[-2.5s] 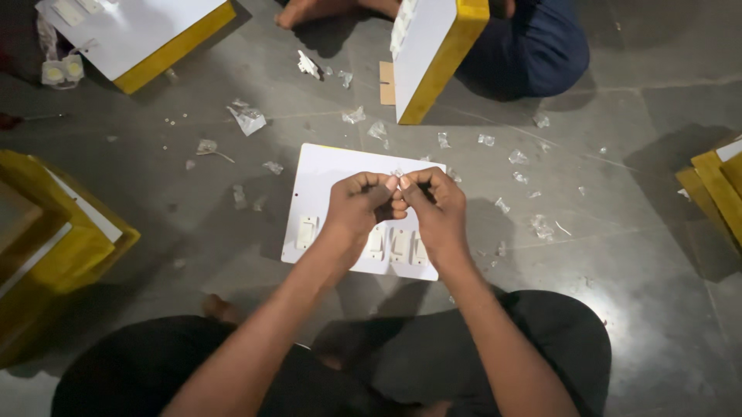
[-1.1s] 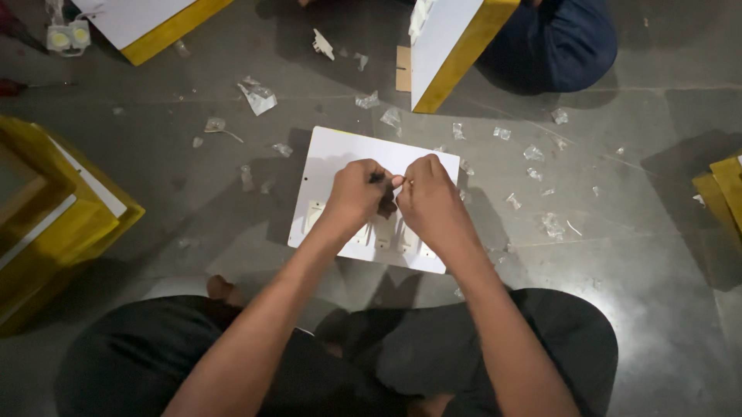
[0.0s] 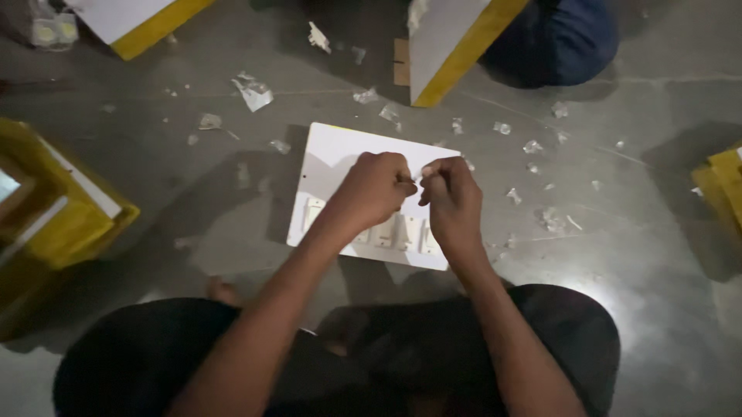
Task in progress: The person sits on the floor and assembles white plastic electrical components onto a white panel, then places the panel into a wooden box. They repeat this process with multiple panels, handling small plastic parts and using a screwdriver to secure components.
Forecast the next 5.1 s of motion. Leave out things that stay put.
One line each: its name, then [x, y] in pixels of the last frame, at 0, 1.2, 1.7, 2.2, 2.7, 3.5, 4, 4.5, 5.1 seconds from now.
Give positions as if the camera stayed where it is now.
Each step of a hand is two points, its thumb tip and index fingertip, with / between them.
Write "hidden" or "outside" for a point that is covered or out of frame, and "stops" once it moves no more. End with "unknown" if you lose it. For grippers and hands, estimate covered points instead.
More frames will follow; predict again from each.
small clear plastic screw packet: [416, 180] [399, 182] [400, 184] hidden hidden hidden hidden hidden hidden
left hand: [409, 191]/[401, 190] [385, 182]/[386, 179] [385, 184]/[386, 181] [385, 186]/[384, 182] [372, 181]/[376, 166] [340, 202]/[328, 168] [333, 185]/[330, 166] [375, 181]/[379, 167] [386, 181]/[386, 178]
right hand: [435, 174]/[433, 172] [421, 203]/[411, 184] [413, 205]/[408, 186] [413, 204]/[406, 187] [393, 198]/[396, 184] [371, 214]/[357, 199] [392, 205]/[379, 190] [416, 186]/[404, 169] [409, 182]/[404, 176]

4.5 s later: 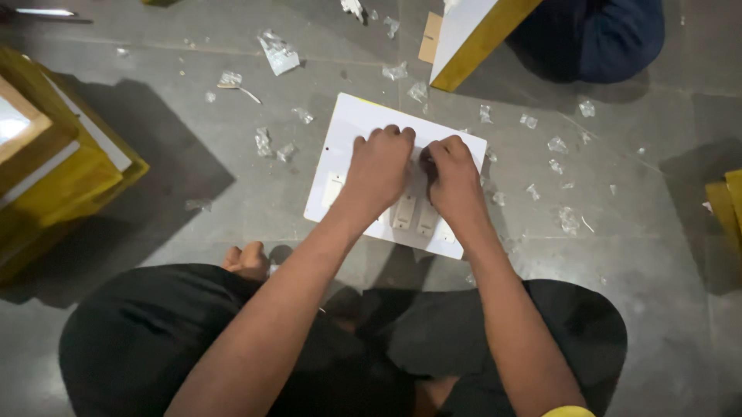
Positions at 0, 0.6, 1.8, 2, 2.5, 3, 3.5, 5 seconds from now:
left hand: [401, 161]/[406, 148] [412, 162]/[412, 160] [407, 165]/[403, 160] [399, 165]/[399, 163] [369, 173]/[366, 172] [332, 184]/[323, 162] [331, 181]/[320, 160] [367, 145]/[361, 139]
right hand: [440, 171]/[430, 152] [434, 166]/[429, 160] [435, 182]/[425, 166] [429, 187]/[419, 157] [388, 176]/[385, 163] [359, 177]/[353, 167] [369, 192]/[357, 177] [426, 172]/[424, 156]

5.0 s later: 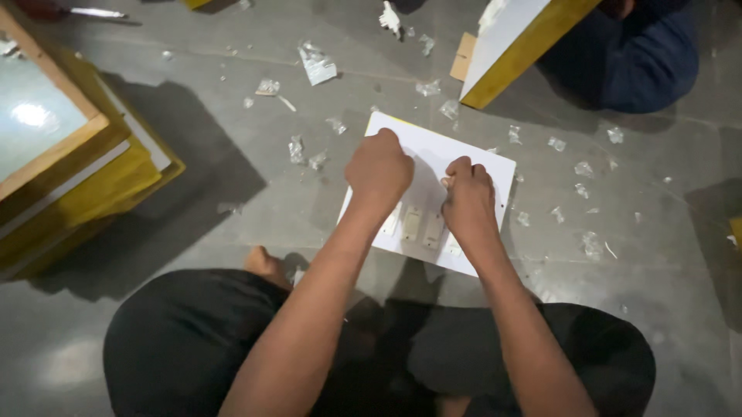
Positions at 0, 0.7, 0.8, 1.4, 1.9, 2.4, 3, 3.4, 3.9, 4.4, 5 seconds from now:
white switchboard box with yellow sides: [425, 195] [425, 195] [425, 195] [425, 195] [484, 194] [493, 129] [491, 127] [485, 129] [478, 131] [483, 125] [486, 129]
left hand: [395, 159]/[389, 152] [459, 238]/[461, 220] [456, 278]/[471, 241] [443, 274]/[482, 231] [475, 275]/[521, 211] [485, 201]/[502, 125] [498, 212]/[504, 132] [497, 220]/[507, 135] [495, 224]/[505, 137] [490, 217]/[500, 130] [490, 225]/[506, 136]
right hand: [452, 189]/[452, 173] [527, 214]/[537, 195] [518, 224]/[527, 199] [499, 187]/[504, 170] [594, 172]/[609, 145] [514, 162]/[504, 146] [545, 144]/[529, 129] [540, 147]/[515, 135] [525, 163]/[504, 143] [513, 163]/[518, 141] [528, 160]/[521, 137]

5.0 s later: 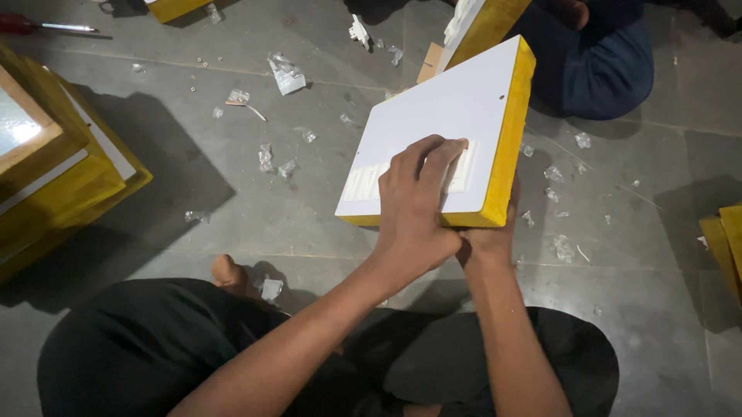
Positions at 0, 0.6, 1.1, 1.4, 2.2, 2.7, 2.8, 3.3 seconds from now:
white switchboard box with yellow sides: [437, 139] [434, 133] [437, 133] [435, 127] [434, 122] [388, 87] [369, 86] [377, 92]
left hand: [451, 231]/[459, 145] [444, 218]/[452, 134] [444, 213]/[451, 132] [441, 209]/[447, 131] [428, 195]/[439, 124] [374, 157]/[361, 59] [354, 145]/[327, 38] [356, 150]/[346, 45]
right hand: [487, 168]/[482, 145] [479, 176]/[479, 150] [446, 195]/[466, 156] [445, 186]/[463, 153] [441, 184]/[438, 170] [422, 204]/[414, 190] [425, 203]/[421, 185] [402, 212]/[395, 198]

